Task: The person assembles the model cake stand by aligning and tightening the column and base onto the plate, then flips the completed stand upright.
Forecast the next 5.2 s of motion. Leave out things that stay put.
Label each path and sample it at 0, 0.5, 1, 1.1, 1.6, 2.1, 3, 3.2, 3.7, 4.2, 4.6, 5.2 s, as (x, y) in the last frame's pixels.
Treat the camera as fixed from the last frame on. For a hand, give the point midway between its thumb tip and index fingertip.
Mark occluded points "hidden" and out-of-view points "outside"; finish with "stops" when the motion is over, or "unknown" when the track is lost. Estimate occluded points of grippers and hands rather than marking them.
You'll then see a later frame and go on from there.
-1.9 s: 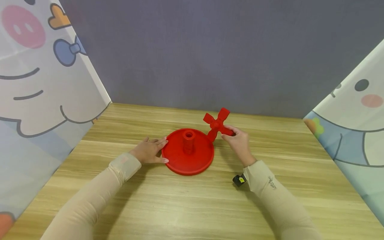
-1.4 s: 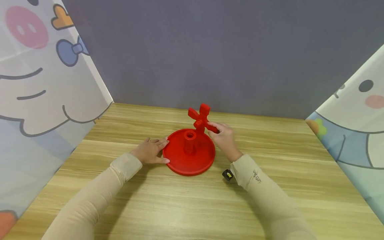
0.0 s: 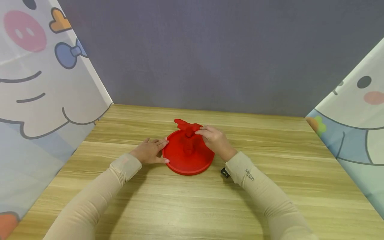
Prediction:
right hand: (198, 133) (196, 137) (195, 140) (196, 141) (194, 140) (192, 141) (196, 125) (194, 127) (195, 131) (194, 133) (193, 135) (197, 127)

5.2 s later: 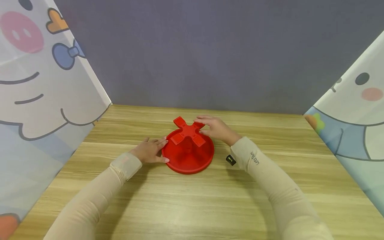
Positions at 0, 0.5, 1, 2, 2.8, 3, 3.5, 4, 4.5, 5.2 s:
right hand: (197, 127) (196, 128) (196, 134) (188, 141) (200, 133) (199, 139) (192, 148) (186, 145) (198, 138) (196, 133)

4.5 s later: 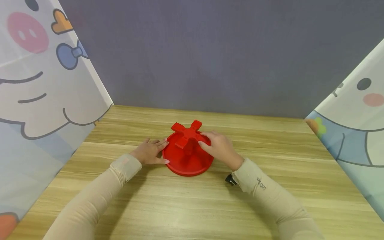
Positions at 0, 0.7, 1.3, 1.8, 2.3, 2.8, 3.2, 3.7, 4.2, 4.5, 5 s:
right hand: (199, 140) (197, 135) (199, 141) (192, 148) (202, 127) (197, 131) (196, 134) (196, 135) (194, 137) (194, 138) (194, 130)

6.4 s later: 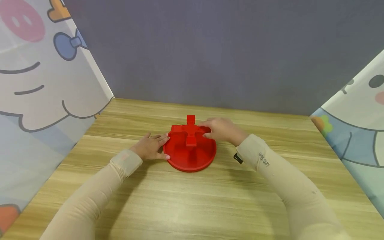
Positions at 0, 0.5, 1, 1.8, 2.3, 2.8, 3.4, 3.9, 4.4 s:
left hand: (167, 149) (168, 149) (167, 149) (167, 144) (159, 130) (165, 137) (168, 140) stops
right hand: (201, 132) (203, 131) (200, 130) (212, 123) (219, 125) (216, 134) (212, 142) stops

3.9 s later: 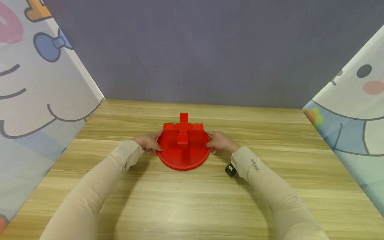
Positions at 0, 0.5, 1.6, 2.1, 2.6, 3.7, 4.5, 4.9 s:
red round cake stand plate with column: (184, 147) (183, 148) (182, 148) (185, 152) (192, 144) (191, 135) (190, 129) (195, 129)
red four-legged cake stand base: (184, 127) (183, 128) (177, 123) (175, 127) (188, 116) (189, 106) (194, 96) (200, 100)
left hand: (160, 141) (159, 140) (156, 147) (158, 150) (164, 141) (159, 125) (158, 120) (158, 121)
right hand: (205, 139) (204, 138) (205, 136) (207, 135) (218, 133) (220, 130) (221, 134) (224, 138)

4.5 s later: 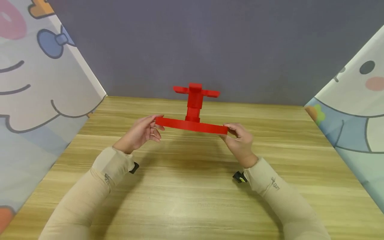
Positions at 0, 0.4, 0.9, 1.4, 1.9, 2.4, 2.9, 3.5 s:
red four-legged cake stand base: (196, 92) (201, 97) (203, 91) (195, 115) (188, 137) (181, 157) (187, 147) (180, 148)
right hand: (222, 130) (225, 135) (225, 133) (223, 128) (222, 125) (221, 124) (218, 116) (216, 121)

